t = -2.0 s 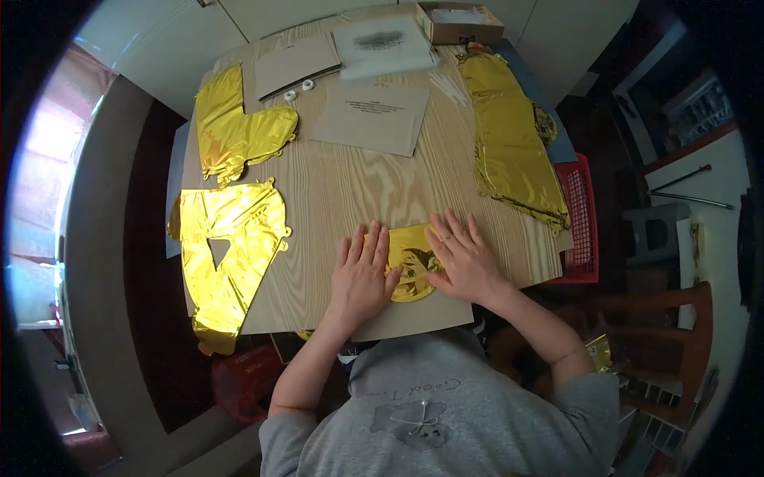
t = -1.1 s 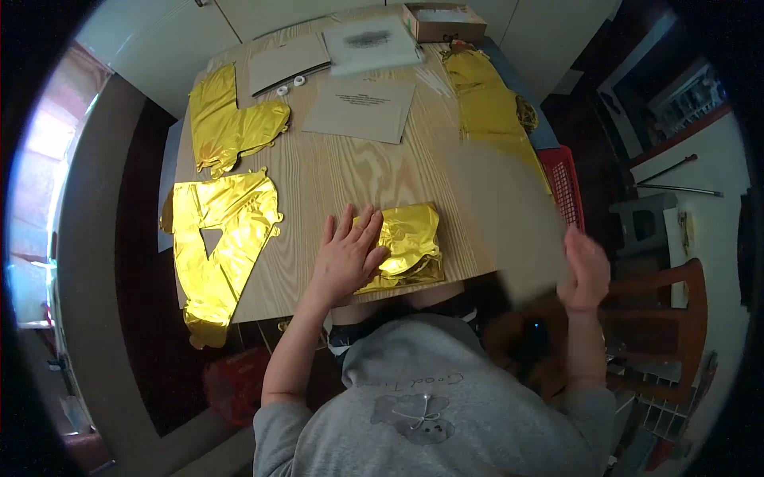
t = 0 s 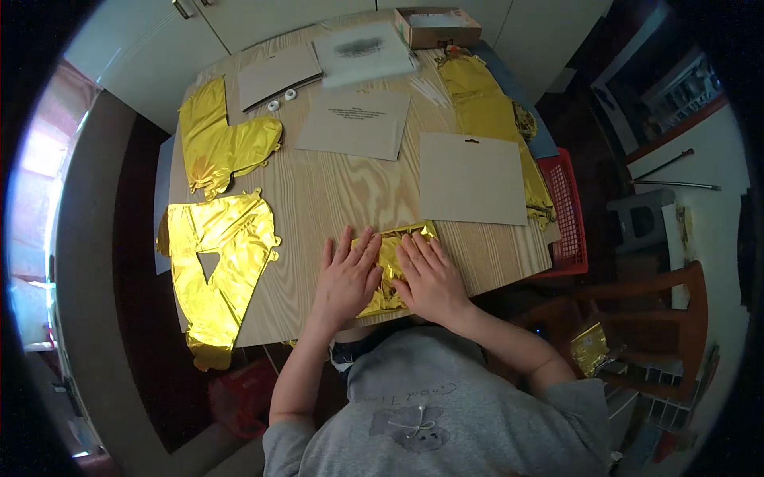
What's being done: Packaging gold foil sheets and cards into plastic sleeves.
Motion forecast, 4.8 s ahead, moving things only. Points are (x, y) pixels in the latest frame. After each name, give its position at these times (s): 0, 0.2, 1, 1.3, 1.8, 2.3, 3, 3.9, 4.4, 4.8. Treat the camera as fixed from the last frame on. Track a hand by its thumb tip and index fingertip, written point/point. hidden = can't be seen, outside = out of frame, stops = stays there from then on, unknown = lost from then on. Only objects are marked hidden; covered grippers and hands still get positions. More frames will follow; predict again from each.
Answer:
folded gold foil balloon: (393, 270) (393, 271) (393, 269) (397, 269) (397, 269) (395, 269) (399, 268) (399, 269) (388, 273) (380, 297)
left hand: (378, 269)/(375, 235) (378, 270)/(375, 235) (368, 274)/(357, 244) (412, 273)/(386, 238) (417, 291)/(384, 237) (412, 292)/(384, 238) (410, 296)/(384, 238) (425, 289)/(393, 229) (417, 330)/(394, 262) (378, 320)/(387, 297)
right hand: (396, 283)/(403, 247) (397, 283)/(402, 248) (400, 283)/(401, 251) (403, 284)/(401, 251) (401, 284)/(401, 252) (400, 285)/(401, 253) (425, 258)/(420, 225) (426, 259)/(421, 226) (422, 266)/(418, 233) (432, 285)/(416, 265)

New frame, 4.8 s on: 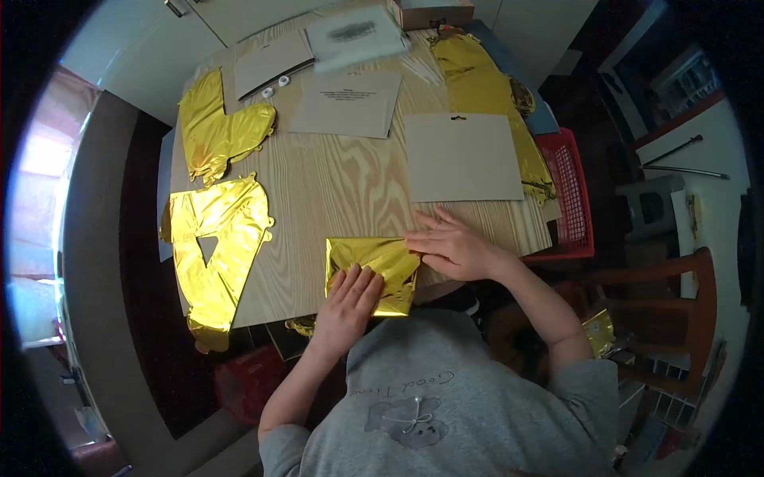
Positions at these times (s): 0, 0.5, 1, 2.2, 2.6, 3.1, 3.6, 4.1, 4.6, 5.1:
folded gold foil balloon: (371, 275) (357, 291) (358, 296) (373, 295) (372, 294) (372, 294) (364, 298) (361, 298) (373, 275) (380, 277)
left hand: (371, 299)/(379, 275) (330, 294)/(346, 279) (333, 304)/(342, 309) (339, 319)/(344, 301) (341, 318)/(346, 299) (341, 317)/(344, 302) (337, 306)/(343, 299) (335, 301)/(350, 291) (347, 284)/(362, 270) (359, 288)/(367, 273)
right hand: (424, 263)/(409, 243) (399, 248)/(390, 248) (396, 262)/(392, 258) (415, 271)/(416, 264) (404, 277)/(400, 271) (405, 273)/(400, 269) (406, 279)/(401, 273) (400, 266)/(392, 251) (371, 212)/(371, 201) (364, 223)/(364, 216)

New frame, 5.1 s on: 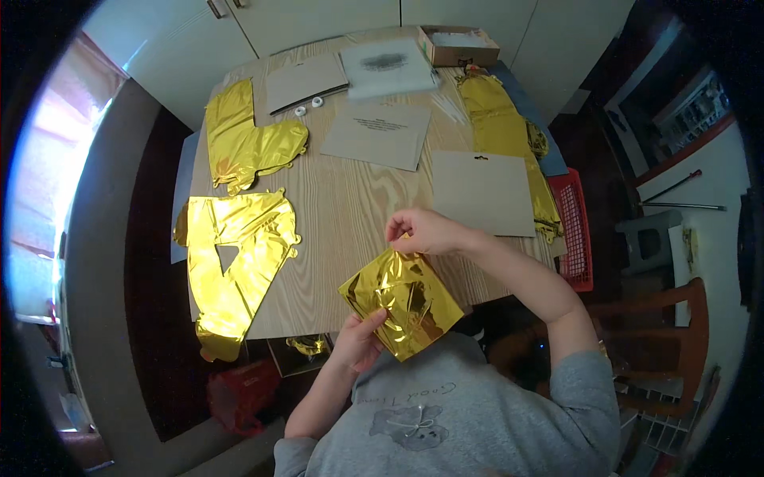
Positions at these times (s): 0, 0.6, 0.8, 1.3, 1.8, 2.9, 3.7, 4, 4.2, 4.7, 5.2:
folded gold foil balloon: (401, 301) (385, 299) (372, 298) (334, 301) (354, 309) (370, 312) (381, 304) (361, 293) (351, 289) (355, 270) (358, 247)
clear printed plastic sleeve with card insert: (377, 135) (377, 135) (377, 135) (354, 185) (352, 208) (356, 218) (358, 217) (358, 222) (359, 223) (363, 225) (358, 238)
left hand: (381, 310)/(387, 296) (368, 309)/(372, 296) (357, 310)/(362, 297) (319, 320)/(324, 303) (339, 322)/(347, 308) (353, 324)/(363, 310) (363, 314)/(372, 301) (348, 304)/(353, 289) (338, 301)/(344, 288) (345, 284)/(359, 272) (344, 265)/(362, 249)
right hand: (390, 248)/(390, 242) (366, 251)/(358, 243) (360, 199)/(357, 176) (362, 228)/(355, 203) (370, 250)/(365, 234) (375, 247)/(372, 244) (378, 246)/(379, 241) (376, 253)/(376, 248) (379, 259)/(377, 254) (376, 268)/(381, 265) (381, 280)/(378, 272)

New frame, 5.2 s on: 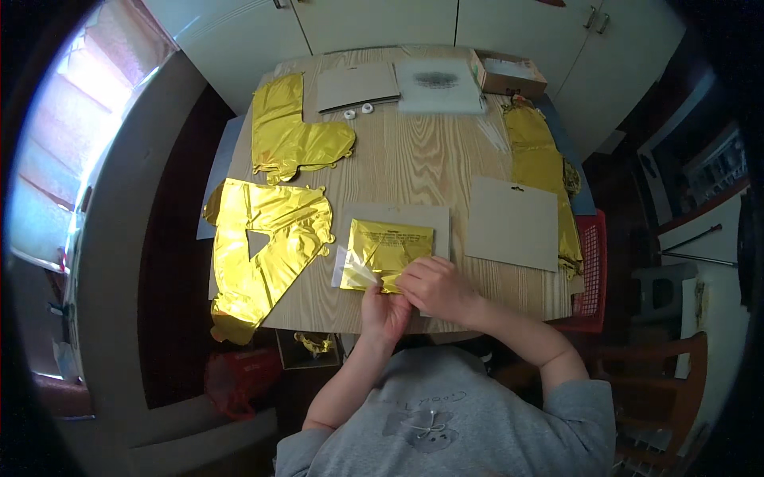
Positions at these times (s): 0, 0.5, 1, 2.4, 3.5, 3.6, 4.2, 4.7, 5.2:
folded gold foil balloon: (388, 256) (389, 255) (392, 250) (405, 263) stops
left hand: (371, 271)/(392, 258) (372, 278)/(398, 263) (370, 298)/(395, 290) (377, 307)/(381, 293) (433, 279)/(432, 241) (434, 280)/(431, 241) (437, 281)/(432, 241) (401, 267)/(393, 233) (421, 272)/(393, 235)
right hand: (407, 291)/(405, 283) (407, 293)/(406, 286) (410, 295)/(406, 287) (445, 299)/(439, 288) (461, 258)/(450, 252) (459, 257)/(449, 253) (462, 265)/(455, 263) (439, 272)/(434, 248) (420, 273)/(419, 231)

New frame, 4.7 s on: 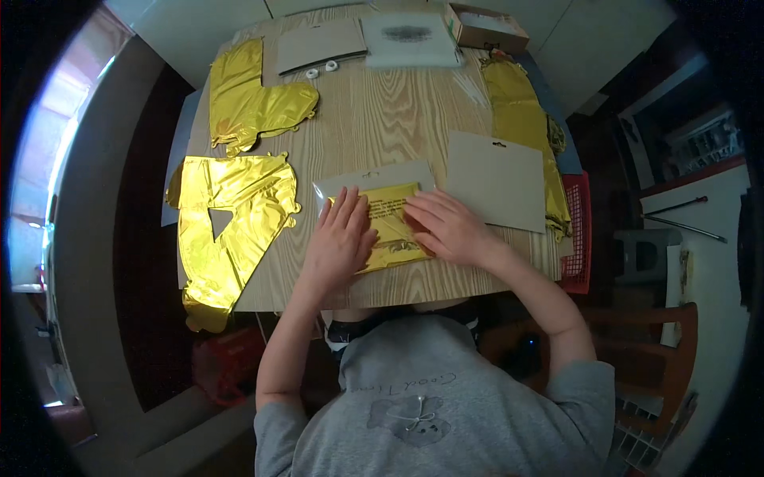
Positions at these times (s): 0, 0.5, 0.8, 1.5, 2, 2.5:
folded gold foil balloon: (381, 228) (379, 229) (378, 231) (381, 237) (386, 248) (376, 227)
clear printed plastic sleeve with card insert: (381, 218) (378, 218) (378, 220) (381, 228) (387, 239) (377, 220)
left hand: (375, 234)/(364, 198) (398, 238)/(364, 200) (395, 241)/(349, 199) (358, 321)/(355, 283) (353, 312)/(352, 297) (351, 294)/(343, 264)
right hand: (417, 238)/(410, 212) (396, 239)/(393, 193) (396, 241)/(401, 187) (436, 308)/(430, 255) (441, 307)/(438, 272) (417, 273)/(409, 258)

